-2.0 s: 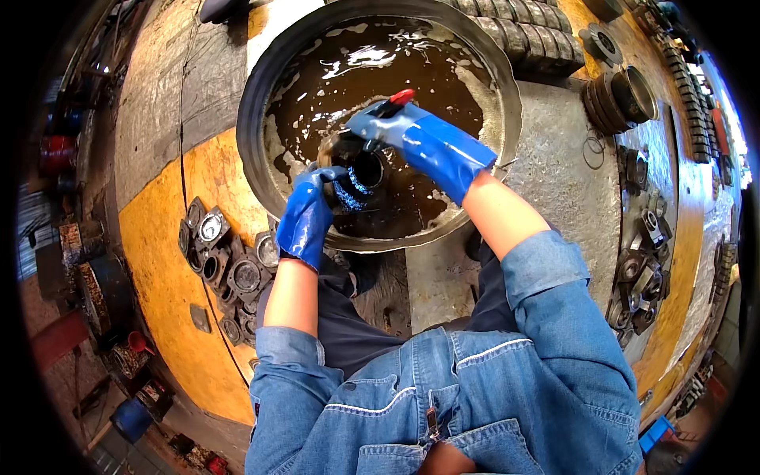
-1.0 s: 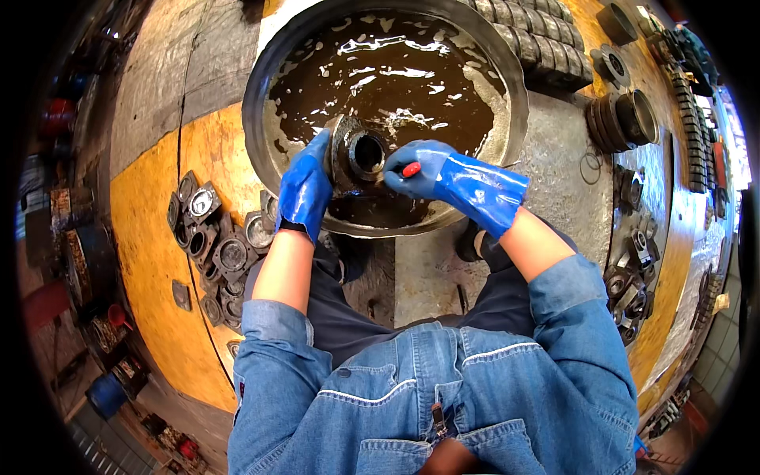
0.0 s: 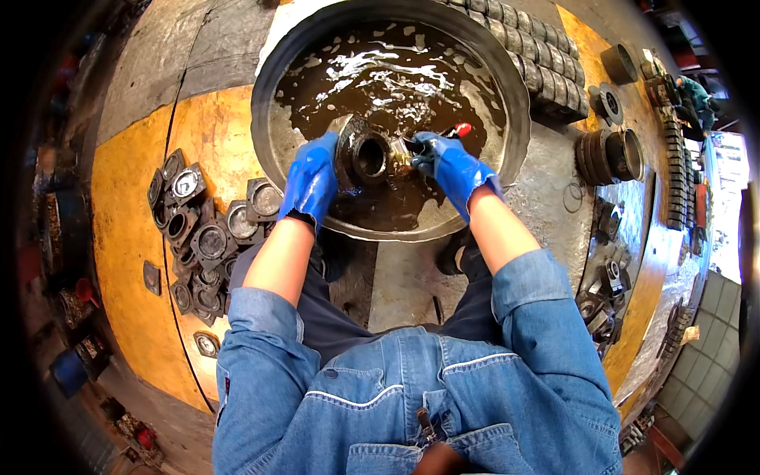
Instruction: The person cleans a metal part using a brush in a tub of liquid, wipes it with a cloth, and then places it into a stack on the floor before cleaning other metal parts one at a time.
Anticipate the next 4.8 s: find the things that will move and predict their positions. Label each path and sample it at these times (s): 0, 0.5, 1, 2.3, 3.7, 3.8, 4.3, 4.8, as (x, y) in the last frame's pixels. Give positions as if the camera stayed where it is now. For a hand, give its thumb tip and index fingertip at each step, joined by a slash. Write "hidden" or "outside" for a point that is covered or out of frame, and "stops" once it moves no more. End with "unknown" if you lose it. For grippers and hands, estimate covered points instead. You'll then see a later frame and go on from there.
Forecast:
brush with red-tipped handle: (425, 146) (421, 157) (405, 147) (419, 165) (375, 133) (377, 162) (414, 182) (385, 133)
right hand: (420, 134)/(413, 139) (409, 155)/(411, 162) (387, 149)/(392, 157) (417, 177)/(399, 164) (355, 131)/(362, 133) (358, 155)/(359, 151) (406, 180)/(407, 180) (362, 133)/(361, 132)

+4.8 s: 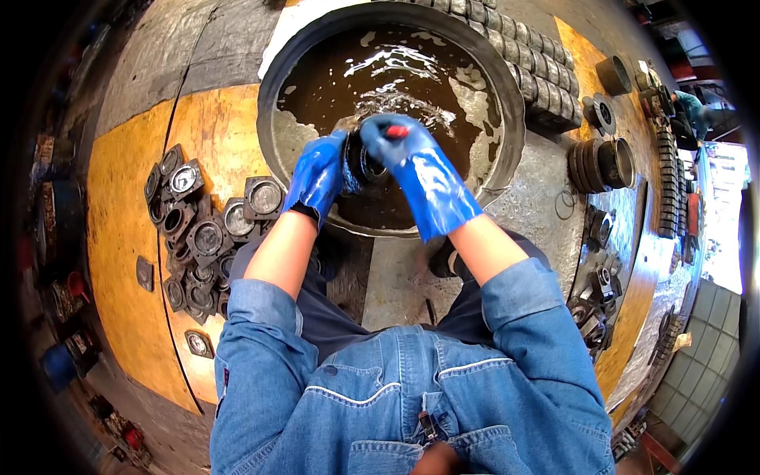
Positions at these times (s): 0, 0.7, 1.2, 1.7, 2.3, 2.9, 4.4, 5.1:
dark metal bearing housing: (363, 160) (370, 153) (363, 156) (367, 155) (382, 160) (406, 159) (386, 153) (378, 153)
brush with red-tipped handle: (386, 135) (430, 119) (420, 169) (433, 133) (429, 185) (434, 152) (425, 145) (424, 145)
left hand: (345, 146)/(348, 140) (346, 146)/(352, 132) (340, 139)/(342, 133) (345, 127)/(351, 143) (387, 127)/(370, 123) (421, 147)/(388, 128) (384, 179)/(367, 137) (374, 180)/(363, 145)
right hand: (364, 134)/(363, 134) (430, 104)/(421, 106) (420, 155)/(415, 159) (431, 125)/(429, 137) (419, 180)/(415, 179) (421, 144)/(414, 152) (412, 142)/(406, 146) (413, 136)/(411, 132)

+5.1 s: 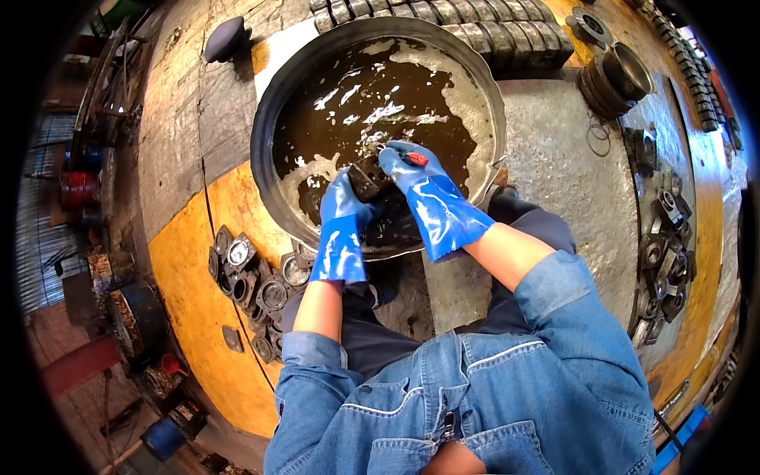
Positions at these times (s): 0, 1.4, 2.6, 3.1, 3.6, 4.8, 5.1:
brush with red-tipped handle: (401, 156) (390, 153) (382, 152) (394, 139) (384, 150) (402, 159) (437, 136)
left hand: (381, 203)/(359, 175) (362, 209)/(342, 187) (367, 209)/(345, 187) (371, 206)/(349, 184) (368, 208)/(346, 187) (372, 206)/(350, 183) (374, 205)/(353, 180)
right hand: (384, 153)/(386, 148) (394, 159)/(392, 161) (371, 163)/(372, 167) (379, 160)/(382, 159) (379, 149)/(385, 150) (391, 159)/(404, 169) (427, 141)/(436, 143)

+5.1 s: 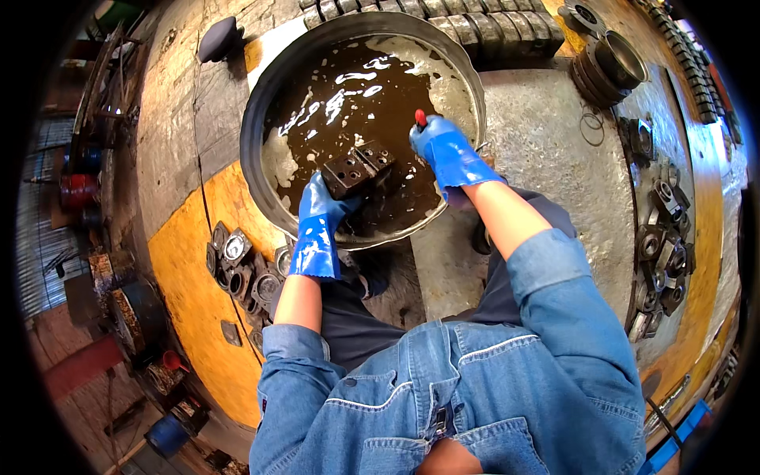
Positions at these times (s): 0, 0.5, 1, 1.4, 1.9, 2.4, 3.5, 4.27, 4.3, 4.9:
dark metal bearing housing: (357, 170) (350, 175) (348, 177) (352, 173) (352, 173) (357, 171) (365, 207) (397, 186) (395, 188) (393, 201)
brush with red-tipped handle: (422, 126) (374, 140) (371, 140) (396, 124) (392, 130) (405, 126) (442, 94) stops
left hand: (362, 196)/(341, 172) (357, 196)/(336, 174) (354, 199)/(335, 176) (358, 199)/(334, 176) (359, 196)/(341, 175) (357, 197)/(343, 171) (360, 179)/(356, 195) (360, 163)/(367, 160) (360, 165)/(364, 160) (362, 185)/(353, 157)
right hand: (414, 132)/(423, 134) (354, 144)/(369, 147) (355, 147)/(368, 155) (383, 132)/(387, 139) (389, 129)/(391, 139) (393, 129)/(402, 135) (371, 220)/(366, 215) (402, 158)/(396, 160) (400, 159)/(394, 161) (365, 193)/(394, 181)

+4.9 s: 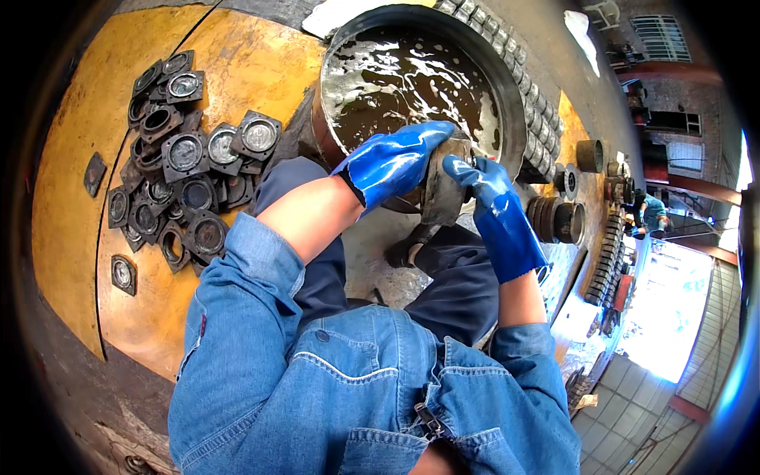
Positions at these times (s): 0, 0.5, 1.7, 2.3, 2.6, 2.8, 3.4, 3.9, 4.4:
dark metal bearing housing: (445, 180) (447, 186) (426, 154) (424, 155) (429, 163) (420, 165) (439, 183) stops
left hand: (432, 149)/(447, 129) (437, 154)/(458, 134) (428, 118)/(440, 134) (430, 119)/(441, 136) (432, 123)/(443, 139) (428, 119)/(444, 135) (440, 154)/(448, 131) stops
right hand: (451, 159)/(451, 169) (456, 168)/(450, 168) (423, 157)/(434, 151) (423, 157)/(436, 153) (429, 163)/(445, 156) (427, 154)/(438, 140) (448, 165)/(447, 169) stops

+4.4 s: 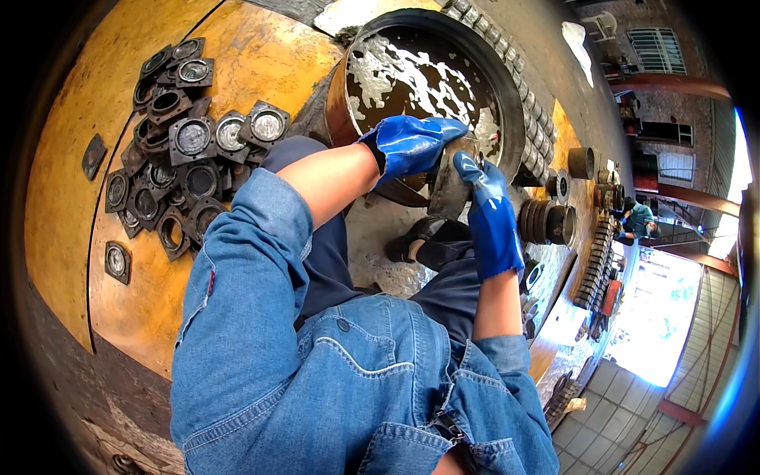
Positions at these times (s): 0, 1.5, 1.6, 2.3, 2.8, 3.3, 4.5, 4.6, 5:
dark metal bearing housing: (452, 177) (453, 176) (456, 177) (453, 177) (453, 177) (452, 176) (443, 161) (430, 147) (443, 135)
left hand: (454, 148)/(464, 130) (453, 147)/(462, 132) (457, 149)/(465, 131) (452, 150)/(461, 129) (450, 148)/(462, 131) (450, 147)/(461, 131) (451, 134)/(456, 131) (425, 116)/(431, 132) (417, 102)/(421, 117)
right hand: (466, 157)/(458, 165) (463, 158)/(457, 163) (464, 157)/(459, 162) (465, 156)/(463, 163) (462, 155)/(462, 160) (462, 155)/(464, 163) (454, 153)/(457, 159) (439, 159)/(444, 148) (450, 167)/(448, 158)

